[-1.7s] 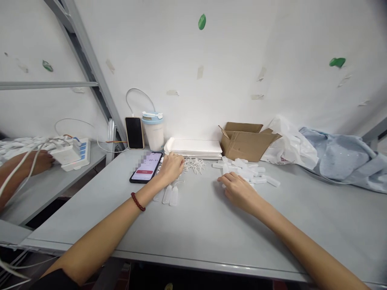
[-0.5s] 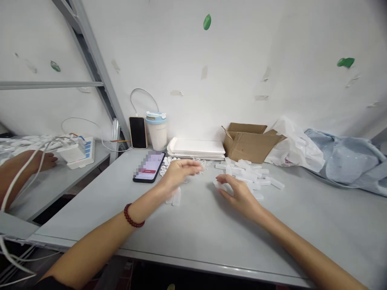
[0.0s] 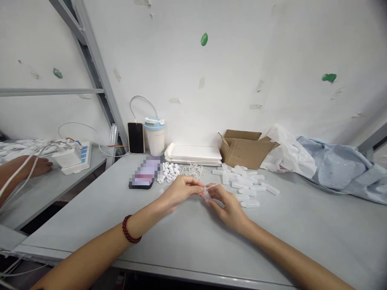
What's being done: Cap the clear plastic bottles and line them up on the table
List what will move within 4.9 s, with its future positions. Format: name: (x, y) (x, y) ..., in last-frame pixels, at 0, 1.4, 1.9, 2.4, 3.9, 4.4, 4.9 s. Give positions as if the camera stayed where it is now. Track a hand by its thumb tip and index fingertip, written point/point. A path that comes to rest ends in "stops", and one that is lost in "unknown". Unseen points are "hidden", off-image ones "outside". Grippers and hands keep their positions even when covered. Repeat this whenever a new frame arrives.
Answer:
clear plastic bottle: (207, 195) (210, 195) (209, 195) (193, 193) (178, 200) (177, 204) (177, 204)
white nozzle cap with tether: (204, 188) (208, 189) (209, 189) (193, 181) (181, 191) stops
white nozzle cap with tether: hidden hidden hidden hidden hidden (196, 173) (191, 167)
left hand: (204, 190)/(206, 189) (207, 201)/(213, 195) (206, 206)/(210, 193) (194, 202)/(197, 187) (181, 208)/(182, 193) (190, 180)/(197, 183) (187, 173)/(195, 163)
right hand: (208, 200)/(206, 193) (210, 196)/(207, 190) (209, 194)/(208, 190) (216, 189)/(214, 186) (223, 185)/(222, 181) (219, 187)/(215, 187) (219, 194)/(213, 188)

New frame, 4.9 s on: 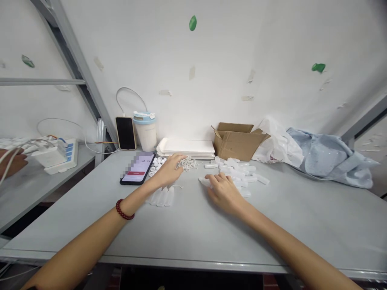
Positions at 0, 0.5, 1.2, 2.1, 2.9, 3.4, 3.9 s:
clear plastic bottle: (205, 183) (206, 181) (202, 185) (203, 183) (205, 189) (202, 193) (180, 190)
white nozzle cap with tether: (183, 161) (184, 163) (196, 180) (201, 180) (205, 178) (202, 183) (182, 181)
left hand: (180, 167)/(188, 157) (187, 164)/(186, 164) (193, 180)/(199, 184) (197, 187)/(204, 188) (206, 198)/(210, 180) (204, 198)/(208, 184) (182, 201)/(185, 186)
right hand: (212, 187)/(206, 181) (206, 182)/(200, 177) (203, 189)/(203, 180) (204, 186)/(203, 180) (207, 182)/(203, 179) (204, 187)/(197, 183) (201, 192)/(197, 188)

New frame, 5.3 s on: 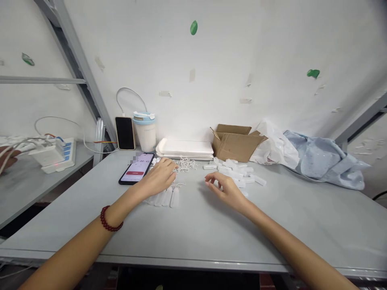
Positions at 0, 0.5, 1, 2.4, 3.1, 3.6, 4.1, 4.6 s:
clear plastic bottle: hidden hidden (230, 179) (214, 189) (209, 187) (205, 189) (203, 191) (202, 189)
white nozzle cap with tether: hidden (181, 166) (175, 164) (187, 177) (193, 186) stops
left hand: (175, 173)/(179, 171) (179, 171)/(184, 174) (172, 167)/(183, 162) (182, 179)/(192, 179) (185, 183)/(194, 189) (190, 187)/(194, 190) (199, 192)/(199, 191) (203, 192)/(198, 194)
right hand: (208, 183)/(205, 182) (215, 173)/(211, 167) (231, 182)/(226, 180) (215, 193)/(215, 190) (210, 191)/(207, 186) (207, 192)/(204, 187) (204, 197)/(201, 192) (204, 197)/(201, 189)

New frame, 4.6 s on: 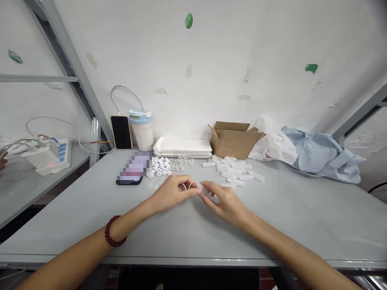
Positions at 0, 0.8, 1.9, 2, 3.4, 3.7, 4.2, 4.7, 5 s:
clear plastic bottle: (200, 188) (191, 189) (180, 198) stops
clear plastic bottle: hidden hidden (226, 176) (226, 177) (202, 183) (201, 183) (204, 180) (203, 181) (204, 185)
white nozzle cap with tether: (194, 185) (192, 178) (182, 188) stops
white nozzle cap with tether: hidden hidden hidden hidden (190, 165) (198, 174) (201, 172) (201, 175) (202, 177)
left hand: (201, 190)/(197, 193) (193, 197)/(199, 181) (179, 206)/(184, 192) (184, 194)/(182, 184) (184, 172)/(193, 165) (194, 183)/(203, 173) (195, 191)/(205, 171) (197, 191)/(205, 178) (199, 192)/(204, 178)
right hand: (202, 195)/(199, 187) (205, 185)/(201, 183) (238, 185)/(226, 182) (239, 188)/(226, 184) (204, 189)/(201, 182) (203, 189)/(200, 180) (206, 186)/(204, 172) (205, 186)/(204, 175) (204, 190)/(202, 177)

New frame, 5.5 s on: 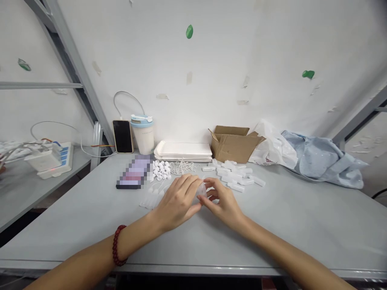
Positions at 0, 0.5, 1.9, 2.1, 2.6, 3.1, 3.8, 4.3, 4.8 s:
clear plastic bottle: (202, 191) (201, 189) (185, 203) stops
clear plastic bottle: hidden hidden hidden hidden hidden (207, 171) (209, 174) (208, 177) (201, 184)
white nozzle cap with tether: (203, 183) (202, 182) (188, 193) stops
white nozzle cap with tether: hidden hidden hidden hidden hidden (178, 169) (177, 166) (188, 172) (193, 181)
left hand: (199, 197)/(206, 182) (201, 198)/(204, 183) (184, 210)/(191, 196) (188, 214)/(192, 196) (177, 175)/(180, 178) (177, 175)/(182, 176) (178, 166)/(178, 169) (187, 173)/(190, 172) (194, 180)/(194, 179)
right hand: (201, 195)/(201, 182) (201, 191)/(199, 184) (209, 181)/(208, 180) (211, 181)/(209, 182) (214, 176)/(205, 172) (215, 178)/(205, 173) (213, 177)/(205, 175) (208, 179)/(202, 174) (203, 188)/(205, 190)

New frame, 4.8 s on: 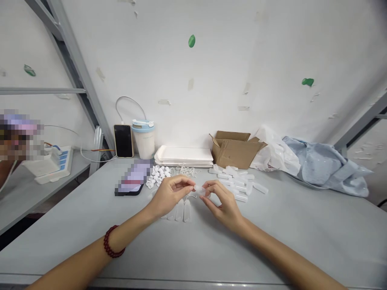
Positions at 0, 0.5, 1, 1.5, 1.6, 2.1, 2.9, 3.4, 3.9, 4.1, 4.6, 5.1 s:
clear plastic bottle: (202, 191) (201, 194) (202, 195) (202, 196) (203, 197) (205, 198) (201, 195) (202, 200) (203, 202) (203, 203) stops
white nozzle cap with tether: (195, 188) (195, 190) (196, 193) (197, 195) (197, 196) (200, 197) (199, 189) (202, 191) (202, 192) (202, 193) stops
left hand: (195, 187)/(195, 186) (196, 190)/(195, 189) (197, 195)/(196, 191) (197, 196)/(195, 196) (198, 197)/(197, 197) (200, 199)/(200, 196) (199, 192)/(200, 195) (203, 209)/(207, 192) (204, 210)/(207, 191) (202, 207)/(208, 192) (204, 209)/(209, 192) (204, 216)/(206, 198)
right hand: (205, 195)/(206, 198) (207, 197)/(206, 201) (208, 198)/(206, 203) (208, 198)/(205, 203) (207, 200)/(205, 204) (205, 202)/(203, 196) (202, 199)/(200, 193) (204, 196)/(198, 192) (205, 195)/(197, 192) (204, 196)/(196, 192) (202, 198)/(194, 194) (204, 192)/(198, 196)

